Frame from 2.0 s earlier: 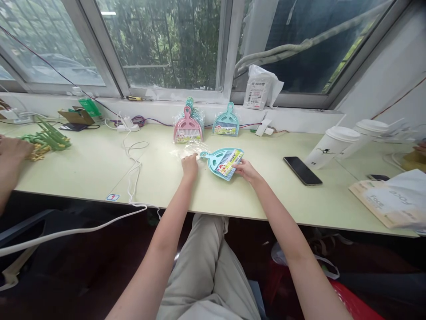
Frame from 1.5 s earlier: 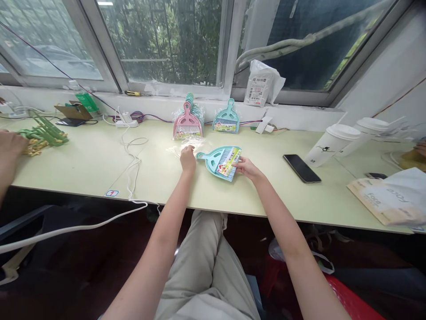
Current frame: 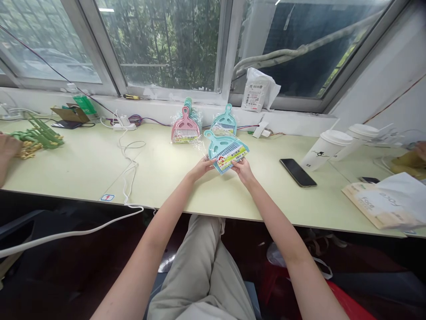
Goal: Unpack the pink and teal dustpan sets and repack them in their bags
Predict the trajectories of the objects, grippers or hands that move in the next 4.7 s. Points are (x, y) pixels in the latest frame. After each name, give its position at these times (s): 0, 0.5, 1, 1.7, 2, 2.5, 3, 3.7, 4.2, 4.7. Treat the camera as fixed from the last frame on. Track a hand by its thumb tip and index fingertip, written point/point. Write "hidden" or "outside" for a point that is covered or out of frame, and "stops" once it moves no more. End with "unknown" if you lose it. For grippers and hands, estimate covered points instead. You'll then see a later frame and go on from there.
clear plastic bag: (217, 145) (219, 143) (219, 143) (220, 143) (221, 145) (225, 146) (224, 148) (222, 148) (223, 152) (227, 150)
left hand: (217, 160)/(219, 153) (218, 161)/(218, 149) (219, 160)/(218, 148) (222, 161)/(222, 156) (223, 164)/(222, 156) (223, 167)/(221, 156) (222, 166)/(221, 156) (220, 167)/(221, 161) (218, 160)/(221, 157) (221, 163)/(223, 159)
right hand: (231, 160)/(235, 156) (231, 159)/(241, 151) (231, 159)/(239, 155) (231, 161)/(236, 156) (230, 161)/(235, 156) (242, 153)/(242, 155) (241, 152)/(239, 154) (229, 161)/(230, 157) stops

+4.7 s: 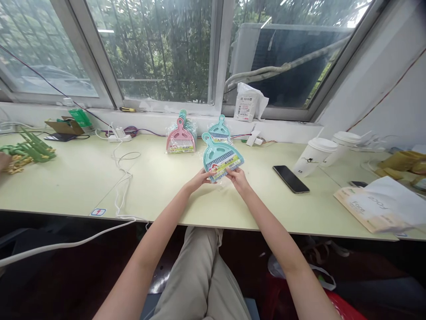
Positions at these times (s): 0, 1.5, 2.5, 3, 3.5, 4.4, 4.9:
left hand: (216, 172)/(218, 168) (212, 178)/(213, 175) (212, 176)/(209, 168) (211, 171)/(212, 168) (206, 169)/(205, 167) (203, 167)/(202, 168) (201, 167)/(201, 169)
right hand: (226, 169)/(227, 165) (231, 167)/(229, 165) (231, 170)/(233, 168) (232, 167)/(238, 166) (228, 170)/(232, 165) stops

